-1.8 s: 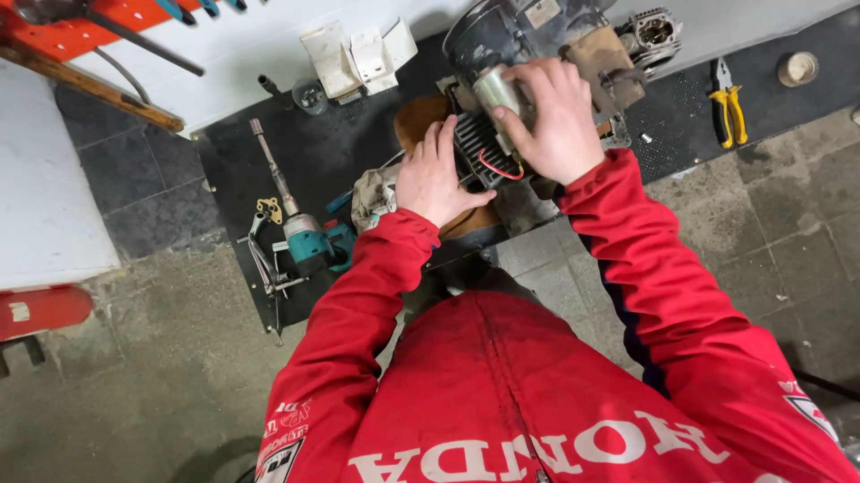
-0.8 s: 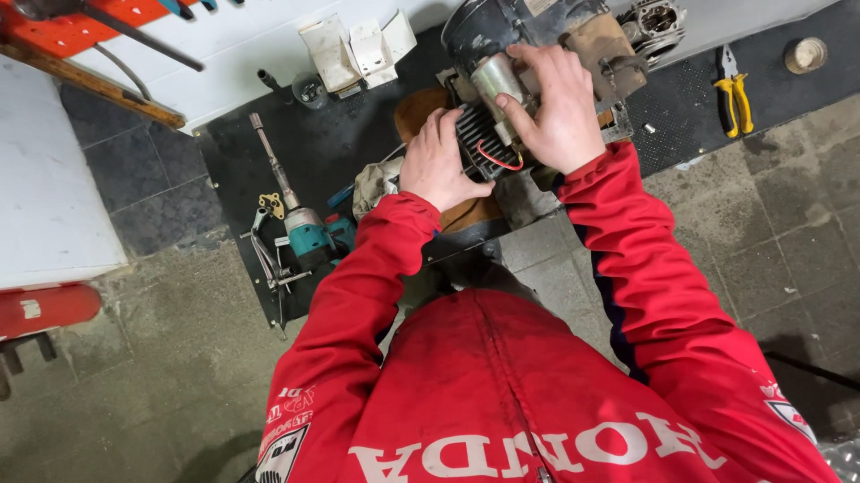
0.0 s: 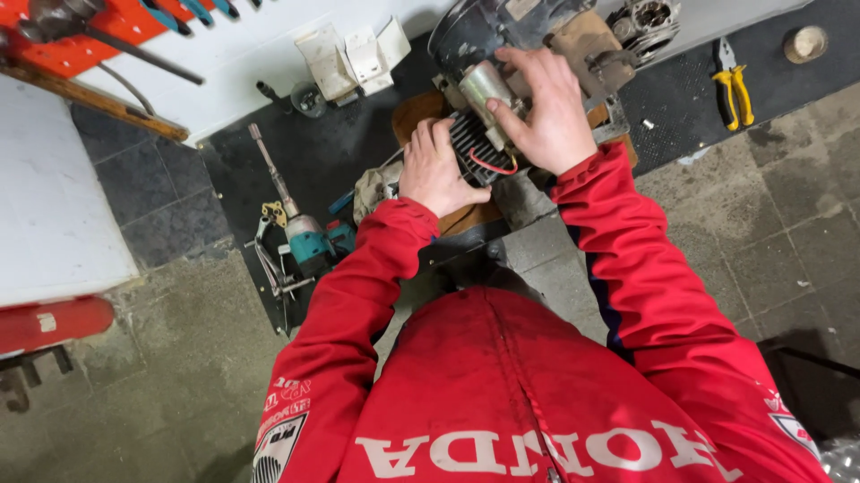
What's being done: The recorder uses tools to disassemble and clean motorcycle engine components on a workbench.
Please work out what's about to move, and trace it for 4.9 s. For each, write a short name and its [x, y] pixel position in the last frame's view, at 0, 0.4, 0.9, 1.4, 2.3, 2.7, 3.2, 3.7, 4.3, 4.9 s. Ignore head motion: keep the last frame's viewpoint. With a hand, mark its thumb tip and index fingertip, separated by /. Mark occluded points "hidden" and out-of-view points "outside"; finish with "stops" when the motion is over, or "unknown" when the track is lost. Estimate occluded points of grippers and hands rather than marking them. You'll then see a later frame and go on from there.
finned engine cylinder: [474, 148] [471, 150] [475, 152] [470, 158] stops
left hand: [484, 192]/[448, 122] [481, 190]/[444, 121] [482, 194]/[447, 128] [477, 202]/[439, 137] stops
right hand: [495, 104]/[505, 50] [504, 100]/[510, 50] [502, 100]/[510, 52] [510, 98]/[516, 50] [511, 99]/[518, 54] [513, 100]/[517, 60] stops

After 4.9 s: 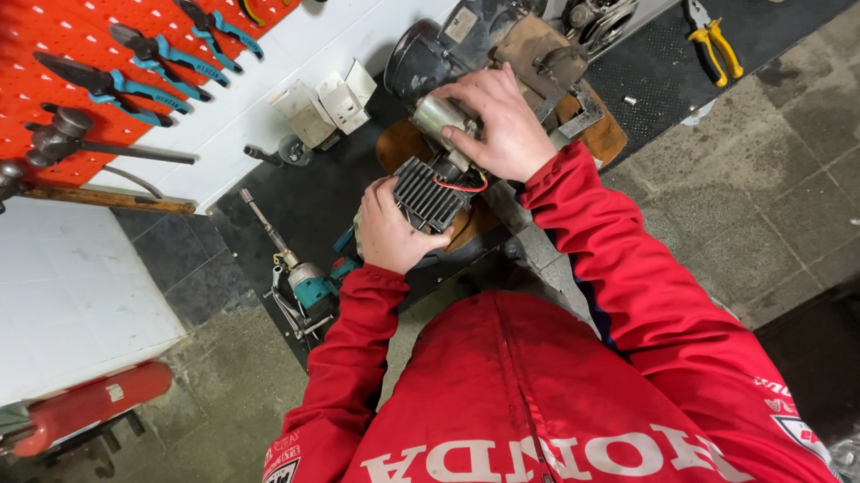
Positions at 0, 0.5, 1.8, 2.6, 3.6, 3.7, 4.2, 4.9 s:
right hand: [447, 133]/[437, 97] [449, 135]/[439, 97] [449, 136]/[439, 98] [450, 136]/[441, 97] [452, 122]/[445, 80] stops

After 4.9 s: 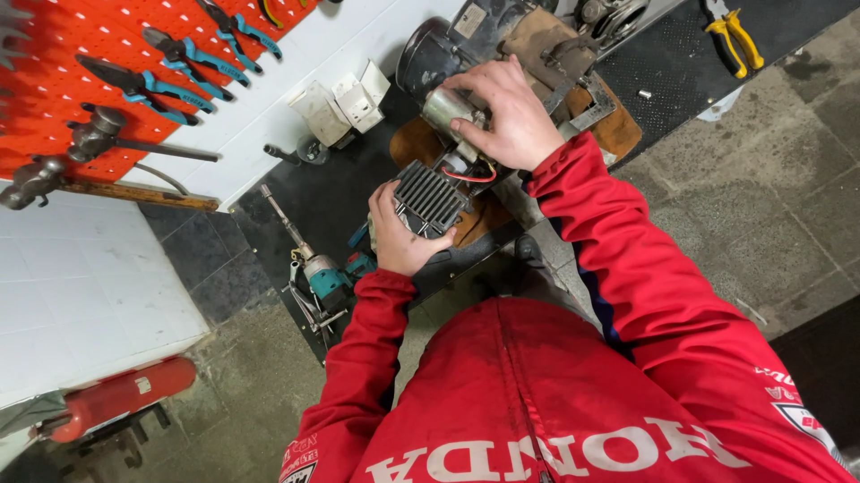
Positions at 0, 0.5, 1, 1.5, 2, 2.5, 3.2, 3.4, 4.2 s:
left hand: [451, 227]/[395, 179] [449, 229]/[396, 181] [453, 231]/[393, 181] [448, 230]/[394, 183] [449, 232]/[393, 185] [447, 234]/[393, 182] [447, 234]/[393, 183] [447, 235]/[391, 184] [413, 246]/[391, 217]
right hand: [456, 126]/[450, 85] [460, 125]/[455, 84] [461, 128]/[454, 86] [461, 126]/[452, 85] [462, 126]/[453, 84] [460, 126]/[452, 86] [458, 127]/[449, 86] [458, 128]/[448, 89] [559, 222]/[568, 208]

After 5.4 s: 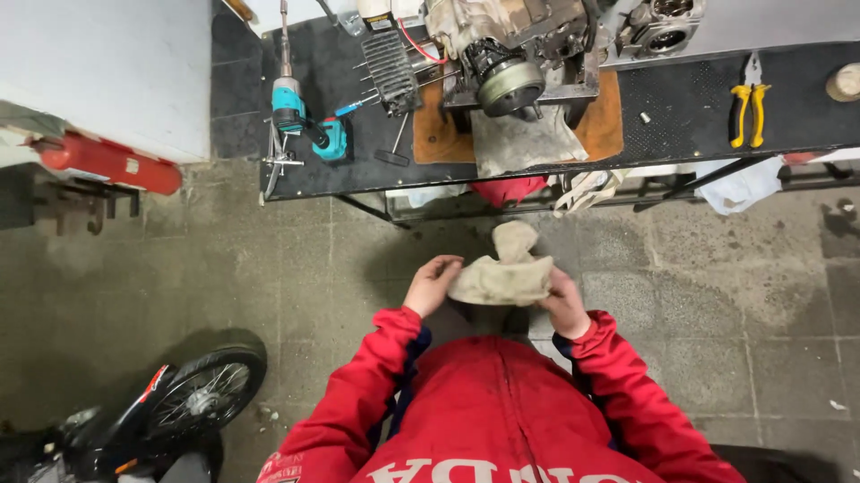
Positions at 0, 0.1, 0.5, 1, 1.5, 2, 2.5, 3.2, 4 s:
off-white cloth rag: [503, 274] [498, 279] [470, 288] [483, 274] [484, 275] [506, 312] [542, 283] [462, 212] [543, 144]
left hand: [457, 266]/[461, 260] [488, 282]/[478, 247] [508, 279]/[507, 250] [489, 265]/[492, 250] [483, 264]/[506, 265] [516, 315]/[541, 325] [554, 348]/[548, 338] [417, 237]/[460, 221] [469, 189]/[521, 159]
right hand: [531, 293]/[517, 282] [507, 318]/[493, 304] [495, 334]/[485, 288] [540, 341]/[504, 280] [529, 335]/[512, 305] [523, 327]/[514, 309] [564, 275]/[543, 253] [404, 233]/[420, 205] [535, 129]/[550, 115]

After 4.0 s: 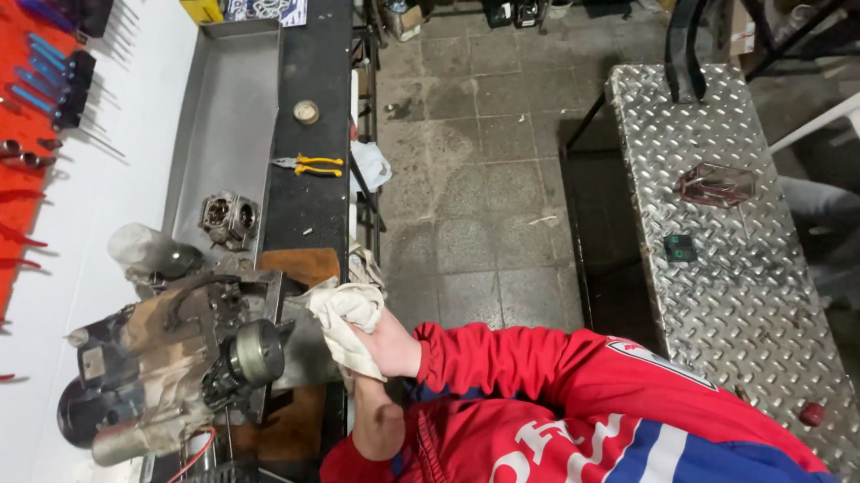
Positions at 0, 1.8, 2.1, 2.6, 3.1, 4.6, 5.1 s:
off-white cloth rag: [347, 322] [371, 308] [363, 348] [384, 370] [384, 362] [443, 293] [454, 288]
teal-handled needle-nose pliers: hidden hidden hidden hidden outside [337, 438] [306, 412]
right hand: [331, 328]/[322, 317] [390, 343]/[364, 345] [393, 372]/[354, 367] [388, 358]/[359, 343] [353, 326]/[356, 339] [435, 295]/[427, 294] [446, 290]/[439, 291]

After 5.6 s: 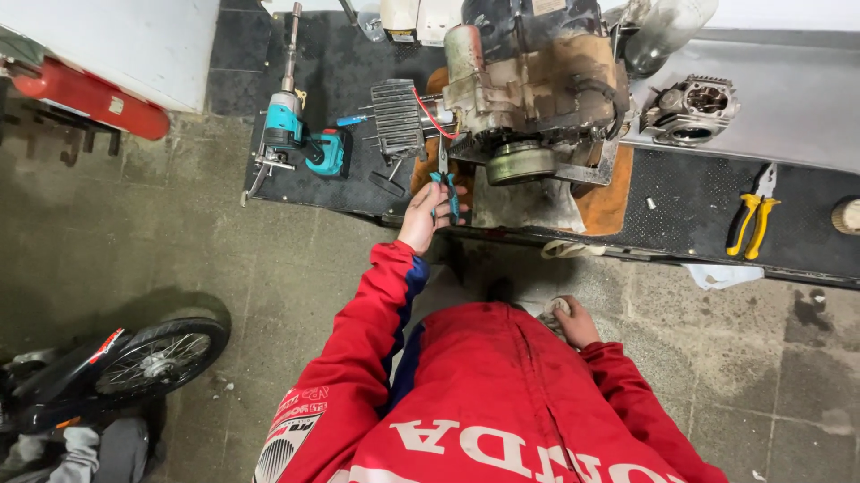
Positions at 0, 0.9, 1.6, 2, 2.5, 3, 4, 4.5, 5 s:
off-white cloth rag: [555, 315] [556, 314] [556, 312] [567, 313] [580, 321] [542, 288] [591, 283] stops
teal-handled needle-nose pliers: [443, 182] [446, 186] [444, 181] [444, 181] [439, 193] [428, 193] [514, 197] [517, 197] [499, 189]
left hand: [435, 185]/[451, 184] [431, 183]/[449, 193] [435, 177]/[446, 191] [433, 184]/[448, 192] [427, 194]/[436, 203] [441, 218]/[440, 214] [501, 206]/[485, 198] [500, 197]/[483, 194] [479, 185]/[477, 197]
right hand: [556, 308]/[556, 298] [556, 309]/[557, 298] [555, 309]/[556, 298] [566, 312]/[568, 300] [574, 321]/[576, 308] [542, 290]/[545, 280] [593, 284]/[589, 272] stops

